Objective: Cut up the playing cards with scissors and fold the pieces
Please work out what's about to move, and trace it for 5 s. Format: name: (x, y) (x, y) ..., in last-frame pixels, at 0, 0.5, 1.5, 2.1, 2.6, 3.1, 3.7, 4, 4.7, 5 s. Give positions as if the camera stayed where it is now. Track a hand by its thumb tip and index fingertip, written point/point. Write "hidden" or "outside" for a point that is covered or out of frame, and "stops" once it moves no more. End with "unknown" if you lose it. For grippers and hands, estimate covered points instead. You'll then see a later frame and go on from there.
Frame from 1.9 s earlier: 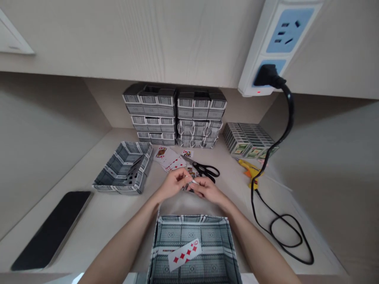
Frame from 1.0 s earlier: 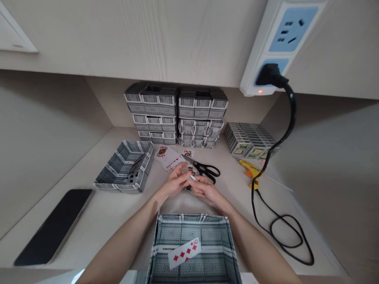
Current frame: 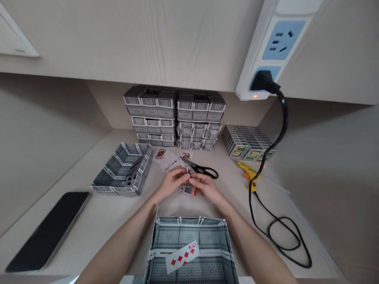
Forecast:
black-handled scissors: (200, 170) (200, 170) (199, 171) (202, 165) (201, 168) (197, 176) (193, 179) stops
red face card piece: (189, 174) (191, 176) (182, 166) (177, 162) (173, 160) (171, 157) (172, 161) stops
left hand: (190, 176)/(190, 177) (189, 176)/(189, 179) (182, 167)/(179, 169) (174, 163)/(173, 165) (172, 162)/(170, 163) (172, 162)/(171, 164) (174, 163)/(173, 164) (176, 164)/(177, 166) stops
right hand: (191, 181)/(187, 179) (196, 176)/(193, 179) (205, 176)/(205, 167) (207, 171)/(209, 165) (210, 174)/(203, 161) (206, 180)/(194, 178) (204, 184)/(190, 180) (203, 183)/(189, 181) (204, 182)/(188, 181) (204, 183)/(192, 186)

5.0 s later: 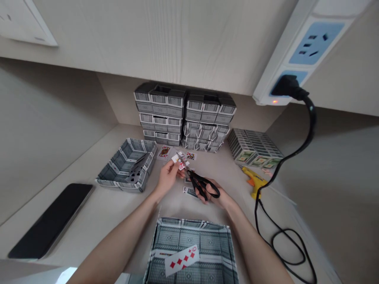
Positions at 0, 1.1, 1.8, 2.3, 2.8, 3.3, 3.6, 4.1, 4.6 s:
black-handled scissors: (197, 181) (197, 181) (196, 181) (195, 182) (194, 183) (194, 182) (194, 182) (198, 177) (211, 168)
right hand: (209, 186)/(196, 188) (202, 188)/(195, 190) (201, 189)/(196, 189) (200, 191)/(195, 190) (198, 191)/(195, 192) (197, 190)/(196, 192) (197, 190)/(196, 192) (200, 184)/(198, 186) (209, 173)/(211, 165)

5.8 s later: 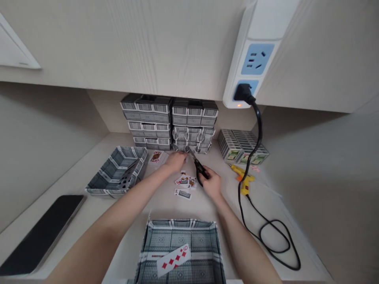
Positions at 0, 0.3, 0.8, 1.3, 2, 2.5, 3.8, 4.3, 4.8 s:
black-handled scissors: (200, 168) (200, 168) (193, 173) (189, 176) (188, 175) stops
red diamond face card piece: (185, 159) (186, 159) (181, 168) (179, 174) (182, 177) (182, 176) (183, 181) stops
right hand: (200, 174)/(202, 166) (200, 174)/(202, 166) (197, 180)/(196, 169) (190, 182)/(189, 174) (184, 188)/(185, 180) (184, 185)/(182, 184) (186, 183)/(186, 189) (191, 175)/(187, 180) (188, 179)/(188, 181)

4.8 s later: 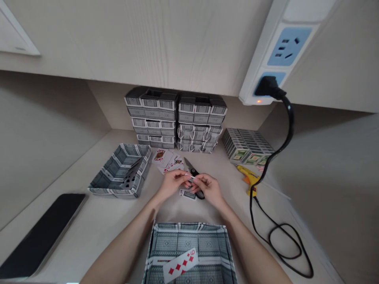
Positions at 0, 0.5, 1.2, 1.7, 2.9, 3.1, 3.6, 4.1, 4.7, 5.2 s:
left hand: (192, 176)/(191, 176) (193, 180)/(193, 181) (194, 181)/(191, 190) (193, 181)/(188, 190) (194, 179)/(190, 191) (192, 178)/(189, 191) (191, 176)/(189, 177) (191, 176)/(189, 175) (192, 177)/(192, 178) (194, 183)/(196, 175)
right hand: (195, 179)/(194, 180) (192, 183)/(194, 191) (192, 183)/(193, 192) (193, 185)/(192, 191) (195, 185)/(193, 191) (195, 184)/(194, 191) (195, 182)/(190, 182) (196, 180)/(190, 184) (192, 183)/(188, 186) (195, 179)/(194, 179)

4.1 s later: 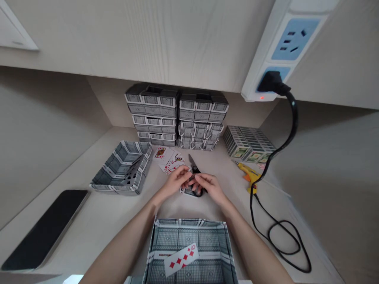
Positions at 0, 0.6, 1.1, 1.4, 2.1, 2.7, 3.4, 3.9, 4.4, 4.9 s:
red diamond face card piece: (192, 176) (190, 179) (194, 174) (192, 173) (193, 177) (187, 168) (178, 166) (178, 164) (175, 162) (173, 159)
left hand: (191, 174)/(190, 173) (192, 175)/(193, 175) (195, 180)/(197, 172) (193, 179)/(195, 172) (191, 177)/(190, 179) (187, 168)/(185, 173) (177, 167)/(175, 167) (181, 165)/(180, 162) (175, 160)/(174, 165) (174, 160)/(175, 162)
right hand: (196, 177)/(191, 181) (193, 181)/(189, 184) (196, 177)/(195, 177) (192, 185)/(190, 177) (197, 179)/(195, 182) (194, 180)/(199, 178) (204, 180)/(207, 174) (205, 180)/(208, 175) (206, 171)/(203, 173) (212, 184)/(197, 165)

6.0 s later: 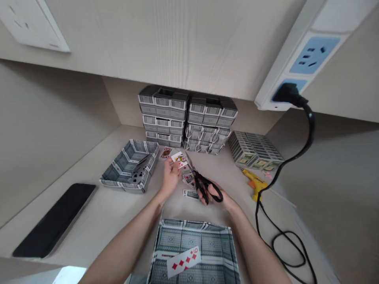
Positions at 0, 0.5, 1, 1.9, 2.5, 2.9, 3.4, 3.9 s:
left hand: (180, 161)/(176, 162) (184, 162)/(184, 169) stops
right hand: (210, 187)/(195, 183) (209, 189)/(192, 185) (209, 190)/(193, 185) (204, 192)/(191, 186) (200, 193)/(191, 187) (199, 194)/(192, 189) (198, 194)/(193, 190) (196, 192)/(191, 191)

